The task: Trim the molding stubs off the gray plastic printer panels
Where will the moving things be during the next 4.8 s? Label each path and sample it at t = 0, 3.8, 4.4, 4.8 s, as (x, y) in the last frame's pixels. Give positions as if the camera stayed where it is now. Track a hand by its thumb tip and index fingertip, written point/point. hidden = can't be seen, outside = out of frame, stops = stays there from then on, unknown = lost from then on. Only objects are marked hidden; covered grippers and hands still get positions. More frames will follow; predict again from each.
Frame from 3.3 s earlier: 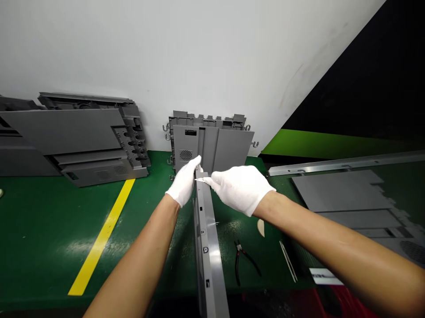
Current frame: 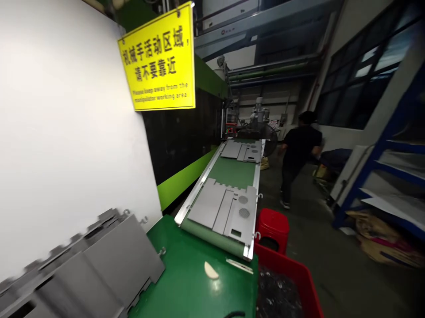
gray plastic printer panel: (224, 210) (215, 315) (217, 316) outside
red and black cutting pliers: (234, 314) outside outside outside

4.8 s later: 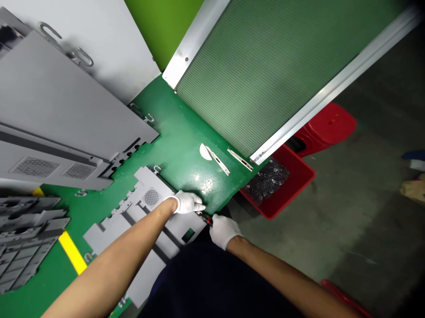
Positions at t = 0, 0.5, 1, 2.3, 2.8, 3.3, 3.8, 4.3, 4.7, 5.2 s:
gray plastic printer panel: (141, 236) (140, 237) hidden (136, 230) (135, 228) (136, 230) (130, 227) (136, 227) (131, 228) (132, 227)
red and black cutting pliers: (207, 219) (207, 218) (206, 216) (161, 182) (159, 178) stops
right hand: (214, 227)/(215, 225) (216, 226)/(215, 224) (219, 224)/(218, 222) (155, 183)/(168, 187) (154, 180)/(167, 184) (152, 179)/(169, 184) stops

